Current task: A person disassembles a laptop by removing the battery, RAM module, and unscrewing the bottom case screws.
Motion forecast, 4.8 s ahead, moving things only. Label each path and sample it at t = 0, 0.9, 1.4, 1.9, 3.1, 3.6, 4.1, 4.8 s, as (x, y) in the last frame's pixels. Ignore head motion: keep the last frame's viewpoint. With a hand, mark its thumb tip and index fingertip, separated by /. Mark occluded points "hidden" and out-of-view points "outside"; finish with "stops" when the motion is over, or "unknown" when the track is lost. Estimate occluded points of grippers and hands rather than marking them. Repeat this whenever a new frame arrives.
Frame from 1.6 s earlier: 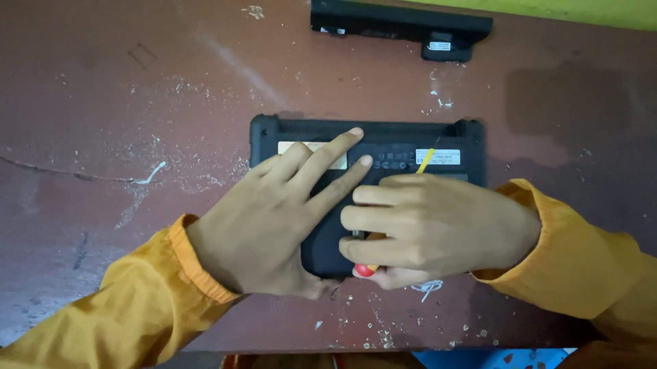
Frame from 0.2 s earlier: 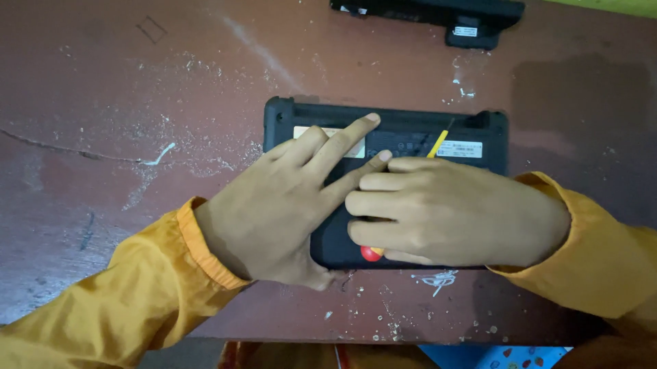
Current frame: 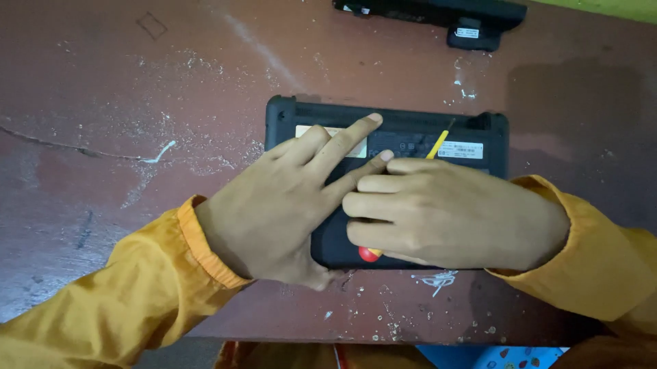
yellow screwdriver with red cap: (380, 248) (426, 158) (424, 145) (405, 160) (365, 110) (494, 121) (547, 155) (473, 37)
small black memory cover panel: hidden (409, 237) (409, 237) (409, 237) (409, 237) (417, 294) (411, 192) (402, 65)
left hand: (336, 286)/(385, 155) (386, 265)/(371, 160) (386, 262)/(372, 177) (402, 265)/(377, 161) (409, 271)/(353, 185) (437, 347)/(444, 309) (425, 205)/(447, 176) (355, 71)/(384, 23)
right hand: (371, 217)/(382, 226) (438, 183)/(407, 170) (445, 170)/(407, 159) (401, 202)/(380, 180) (329, 121)/(349, 136) (447, 49)/(398, 91) (502, 175)/(468, 160) (438, 58)/(448, 76)

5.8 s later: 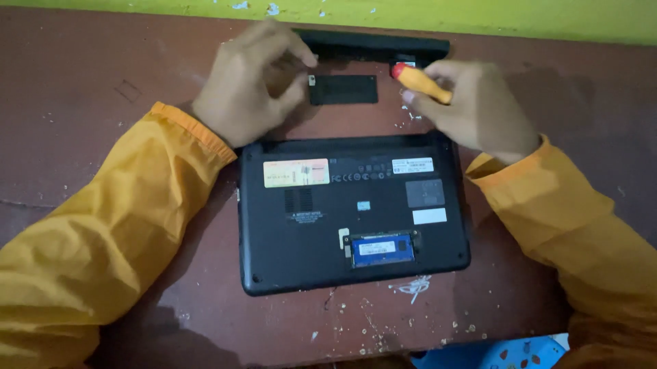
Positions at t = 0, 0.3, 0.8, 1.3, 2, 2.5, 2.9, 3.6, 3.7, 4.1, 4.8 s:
yellow screwdriver with red cap: (423, 84) (470, 55) (481, 74) (478, 114) (497, 148) stops
blue RAM module: (382, 249) (382, 249) (382, 249) (382, 249) (382, 249) (382, 249) (388, 248) (385, 250) (385, 251) (386, 240) (382, 158)
left hand: (304, 73)/(309, 57) (297, 61)/(302, 27) (290, 60)/(281, 18) (344, 288)/(351, 246) (337, 289)/(352, 254) (331, 303)/(361, 254) (359, 255)/(353, 245) (359, 251)/(353, 244) (356, 251)/(352, 244) (359, 235)/(351, 242) (330, 174)/(322, 155)
right hand: (407, 97)/(418, 98) (441, 66)/(462, 38) (471, 86)/(485, 61) (484, 131)/(470, 80) (475, 212)/(453, 185) (431, 238)/(414, 248) (429, 253)/(422, 250) (417, 248)/(416, 237) (418, 242)/(419, 241) (421, 224)/(422, 234) (403, 174)/(413, 137)

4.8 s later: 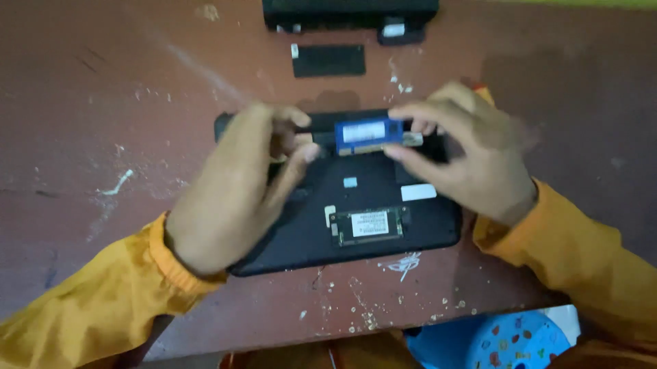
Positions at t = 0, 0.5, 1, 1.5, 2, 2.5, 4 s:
yellow screwdriver with red cap: (483, 94) (483, 94) (483, 94) (487, 113) (491, 131) (570, 210) (538, 220)
small black memory cover panel: (328, 60) (328, 60) (322, 75) (319, 68) (336, 62) stops
blue RAM module: (369, 135) (337, 60) (329, 62) (327, 58) (337, 60) stops
left hand: (311, 149)/(302, 130) (277, 76)/(283, 60) (299, 92)/(304, 48) (298, 87)/(303, 50) (294, 91)/(294, 62) (290, 89)/(288, 60) (492, 252)/(488, 236)
right hand: (389, 151)/(398, 111) (358, 77)/(355, 46) (351, 80)/(347, 49) (355, 68)/(354, 44) (479, 110)/(509, 134) (563, 224)/(570, 188) (515, 237)/(564, 195)

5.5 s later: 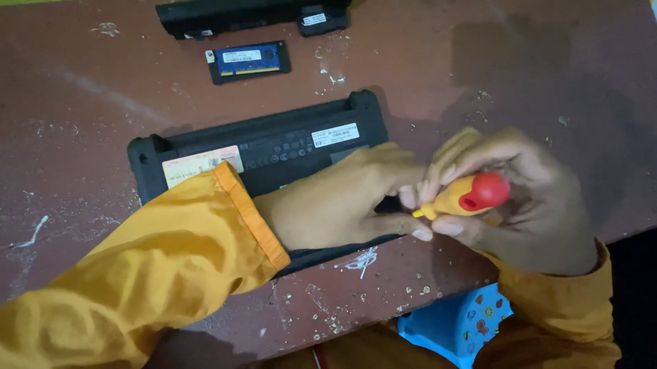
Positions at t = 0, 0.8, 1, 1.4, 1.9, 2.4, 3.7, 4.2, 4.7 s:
yellow screwdriver with red cap: (462, 197) (478, 198) (473, 198) (464, 197) (496, 206) (502, 187) (548, 159) (495, 141) (498, 187)
left hand: (427, 236)/(422, 212) (420, 225)/(417, 216) (413, 226)/(411, 221) (401, 250)/(407, 204) (383, 291)/(377, 275) (390, 283)/(389, 278) (407, 224)/(408, 206) (201, 80)/(215, 71) (160, 60)/(179, 71)
right hand: (429, 225)/(445, 176) (422, 246)/(437, 171) (453, 212)/(455, 188) (423, 222)/(430, 184) (457, 225)/(466, 221) (481, 215)/(487, 201) (542, 173)/(590, 121) (490, 151)/(522, 110) (525, 185)/(508, 176)

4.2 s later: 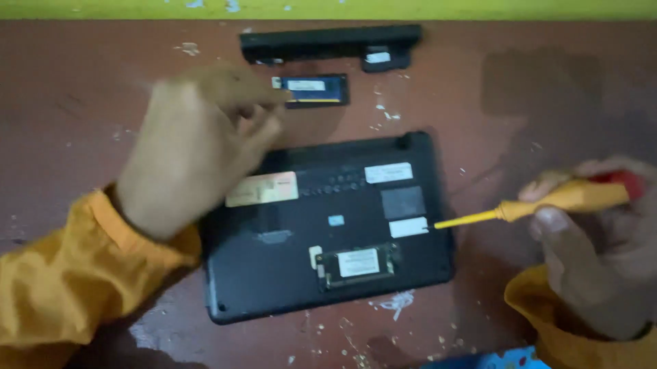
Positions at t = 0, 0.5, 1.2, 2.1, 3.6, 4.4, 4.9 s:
yellow screwdriver with red cap: (554, 202) (535, 237) (540, 235) (182, 300) (144, 348) outside (134, 360)
left hand: (276, 108)/(289, 102) (233, 81)/(249, 93) (228, 83)/(255, 86) (204, 259)/(196, 230) (177, 322)/(204, 310) (182, 313)/(197, 330) (189, 326)/(188, 327)
right hand: (549, 211)/(587, 175) (565, 241)/(546, 227) (547, 239)/(535, 225) (200, 311)/(156, 261) outside/(150, 360) outside outside/(93, 355)

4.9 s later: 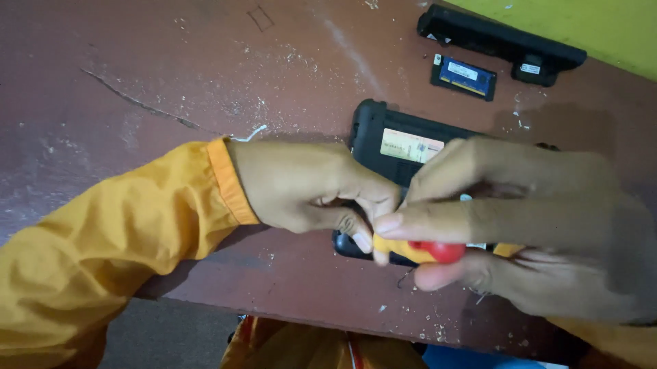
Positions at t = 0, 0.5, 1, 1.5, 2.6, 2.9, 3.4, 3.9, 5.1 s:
yellow screwdriver with red cap: (416, 248) (374, 236) (384, 239) (429, 260) (421, 238) (403, 221) (424, 230) (430, 241) (448, 249)
left hand: (369, 246)/(378, 246) (363, 254)/(368, 249) (374, 271)/(373, 236) (363, 260)/(373, 242) (367, 247)/(384, 245) (362, 251)/(395, 247) (365, 232)/(372, 239) (349, 235)/(375, 243) (326, 259)/(360, 221)
right hand: (412, 281)/(381, 232) (389, 296)/(383, 248) (412, 304)/(385, 240) (405, 313)/(375, 240) (409, 282)/(384, 246) (399, 253)/(386, 173) (410, 265)/(388, 228) (394, 275)/(384, 237) (415, 269)/(402, 261)

